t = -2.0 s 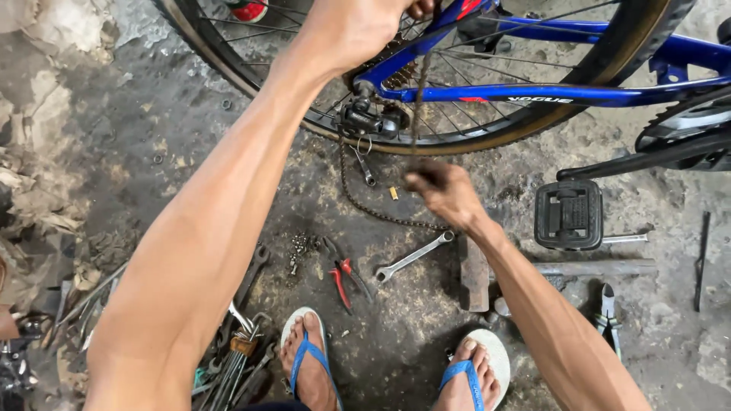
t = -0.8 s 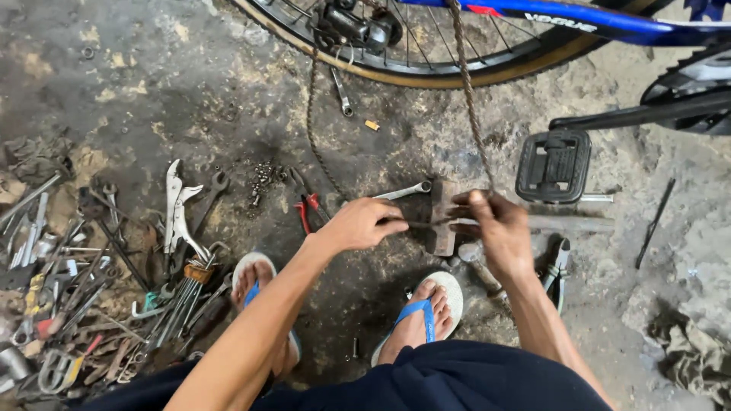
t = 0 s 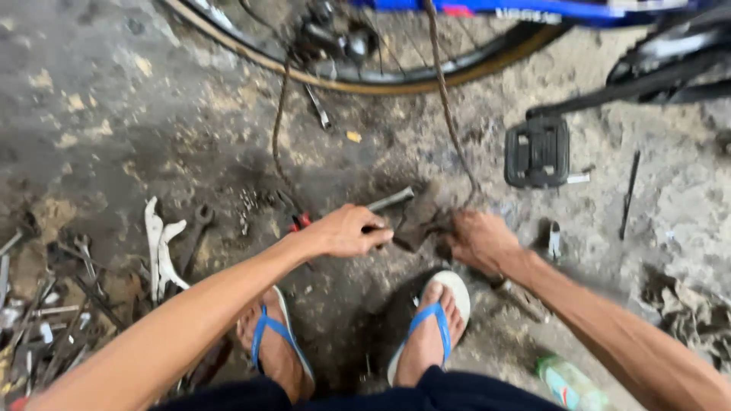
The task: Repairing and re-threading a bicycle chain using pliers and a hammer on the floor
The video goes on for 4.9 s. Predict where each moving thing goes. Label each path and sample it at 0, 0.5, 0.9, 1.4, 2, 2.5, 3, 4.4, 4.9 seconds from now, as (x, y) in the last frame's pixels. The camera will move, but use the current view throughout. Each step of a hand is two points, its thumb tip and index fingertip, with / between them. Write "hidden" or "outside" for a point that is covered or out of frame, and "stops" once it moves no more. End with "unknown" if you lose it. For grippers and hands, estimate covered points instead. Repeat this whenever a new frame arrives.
bicycle chain: (423, 225) (423, 219) (421, 211) (413, 207) (410, 209) (407, 213) (407, 210) (400, 209) (398, 214)
sledgehammer with long metal handle: (445, 225) (425, 249) (415, 250) (409, 244) (408, 244) (403, 255) stops
ball-peen hammer with wooden handle: (516, 295) (516, 295) (516, 295) (516, 295) (516, 295) (516, 295) (516, 295) (450, 248) (450, 222)
left hand: (388, 237)/(374, 247) (390, 225)/(378, 240) (399, 214)/(375, 235) (378, 211)/(354, 233) (373, 210)/(350, 232) (369, 207)/(348, 230) (375, 206)/(358, 218) stops
right hand: (452, 244)/(460, 231) (407, 241)/(415, 242) (398, 247)/(409, 241) (394, 251)/(407, 240) (392, 250)/(410, 235) (466, 260)/(473, 246) (399, 267)/(417, 245) (424, 242)/(437, 245) (423, 212)/(430, 218)

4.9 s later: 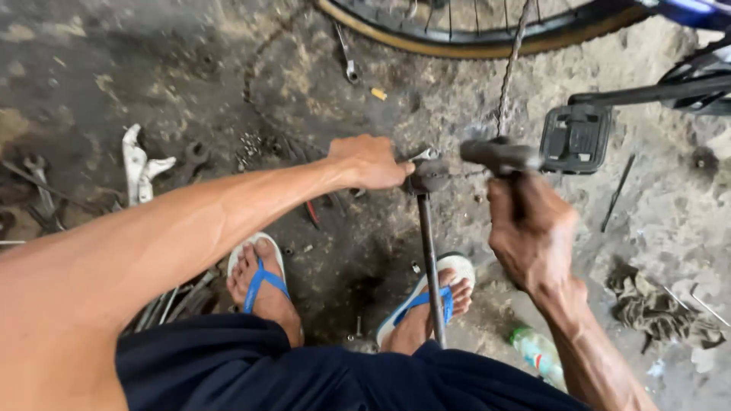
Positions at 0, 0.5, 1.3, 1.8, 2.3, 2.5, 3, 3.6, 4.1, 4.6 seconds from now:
bicycle chain: (434, 176) (488, 167) (439, 176) (453, 172) (442, 169) (435, 170) (426, 171) stops
ball-peen hammer with wooden handle: (516, 194) (466, 195) (508, 245) (489, 286) stops
right hand: (487, 179)/(493, 187) (454, 187)/(468, 179) (495, 221)/(489, 235) (518, 230)/(520, 227) (492, 196)/(496, 186) (472, 191)/(466, 182) (447, 173)/(442, 163) (443, 174)/(441, 165) stops

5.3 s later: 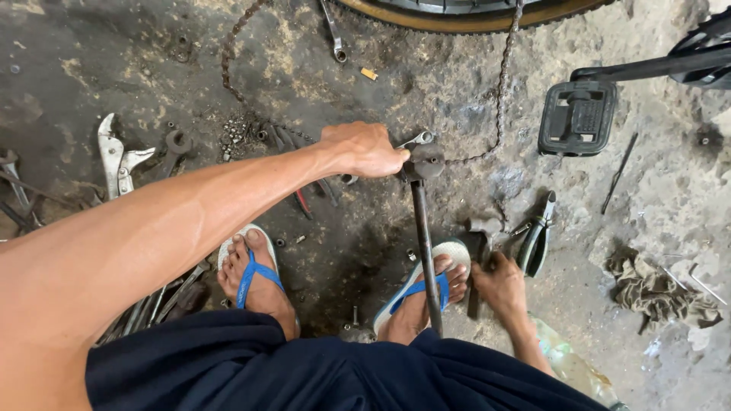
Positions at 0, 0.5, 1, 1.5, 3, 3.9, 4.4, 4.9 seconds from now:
bicycle chain: (440, 161) (431, 155) (479, 147) (419, 150) (420, 154) (437, 161) (443, 171) (451, 151)
ball-peen hammer with wooden handle: (477, 274) (490, 214) (467, 187) (459, 143) (483, 199) hidden hidden hidden
left hand: (405, 155)/(379, 158) (400, 150)/(370, 168) (408, 150)/(378, 146) (409, 146)/(377, 145) (405, 151)/(375, 148) (418, 176)/(415, 161) (418, 168)/(428, 163) (431, 163)/(433, 156)
right hand: (467, 267)/(485, 268) (479, 234)/(504, 188) (463, 206)/(468, 161) (439, 156)/(466, 131) (472, 208)/(480, 167) (449, 162)/(448, 155) (455, 179)/(452, 172) (468, 152)/(469, 147)

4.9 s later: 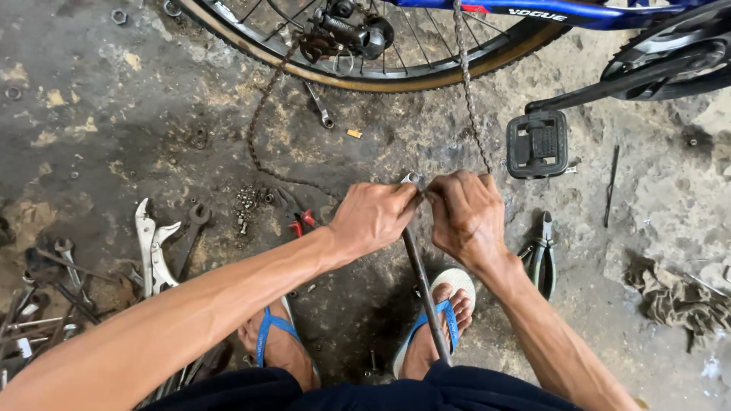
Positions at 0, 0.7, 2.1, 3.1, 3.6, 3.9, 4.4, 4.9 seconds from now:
bicycle chain: (423, 193) (437, 169) (431, 182) (432, 181) (414, 178) (411, 179) (408, 181) (413, 193)
left hand: (409, 205)/(411, 199) (426, 190)/(431, 185) (424, 190)/(421, 185) (412, 185)/(412, 185) (398, 182)/(401, 184) (394, 184)/(397, 186) (391, 186)/(394, 188) (395, 198)/(402, 201)
right hand: (434, 192)/(433, 187) (445, 162)/(449, 164) (446, 183)/(441, 180) (508, 256)/(502, 248) (479, 235)/(487, 222) (413, 216)/(421, 205) (407, 215)/(413, 202) (438, 192)/(430, 189)

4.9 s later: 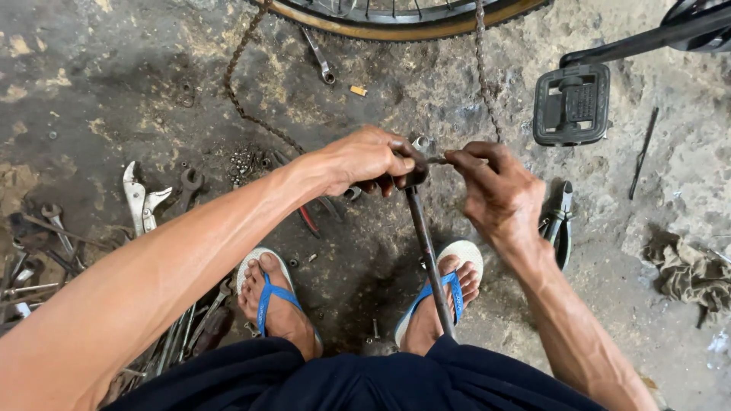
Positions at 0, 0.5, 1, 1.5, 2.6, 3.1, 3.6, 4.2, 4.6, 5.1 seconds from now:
ball-peen hammer with wooden handle: (522, 249) (522, 249) (522, 249) (522, 249) hidden (509, 236) (499, 214) (469, 199) (478, 194) (478, 195)
left hand: (411, 165)/(418, 168) (411, 177)/(406, 183) (409, 168)/(401, 177) (407, 170)/(400, 181) (410, 161)/(404, 181) (408, 167)/(405, 180) (409, 168)/(407, 176) (410, 169)/(397, 190) stops
right hand: (461, 160)/(453, 156) (473, 151)/(460, 157) (469, 148)/(457, 154) (461, 151)/(453, 154) (425, 163)/(429, 164) (495, 235)/(520, 218) (494, 219)/(514, 172) (470, 201)/(471, 166) (480, 199)/(482, 160) (478, 202)/(480, 162)

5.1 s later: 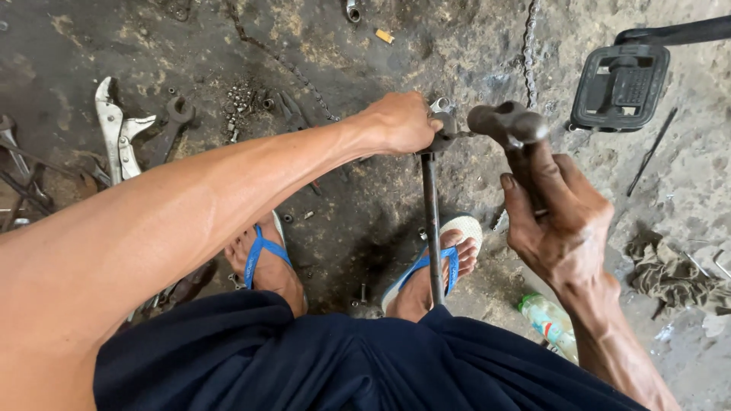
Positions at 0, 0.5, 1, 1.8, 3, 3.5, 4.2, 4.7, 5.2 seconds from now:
bicycle chain: (453, 135) (453, 134) (453, 129) (451, 127) (500, 99) (490, 107) (491, 111) (469, 103) (445, 114)
sledgehammer with long metal handle: (429, 186) (429, 186) (429, 186) (429, 186) (429, 186) (429, 186) (429, 186) (490, 171) (549, 169)
ball-peen hammer with wooden handle: (522, 168) (525, 183) (524, 184) (535, 253) stops
left hand: (438, 131)/(413, 151) (436, 127)/(416, 148) (434, 125)/(422, 128) (440, 125)/(442, 126) (490, 114)/(496, 101) (468, 131)/(471, 123) (460, 109)/(454, 99) (443, 107)/(433, 98) (412, 102)/(404, 99)
right hand: (512, 176)/(532, 131) (509, 185)/(531, 145) (503, 188)/(531, 147) (464, 140)/(467, 133) (514, 103)/(512, 92) (520, 102)/(522, 109) (481, 192)/(500, 169) (486, 200)/(484, 197) (518, 192)/(515, 183)

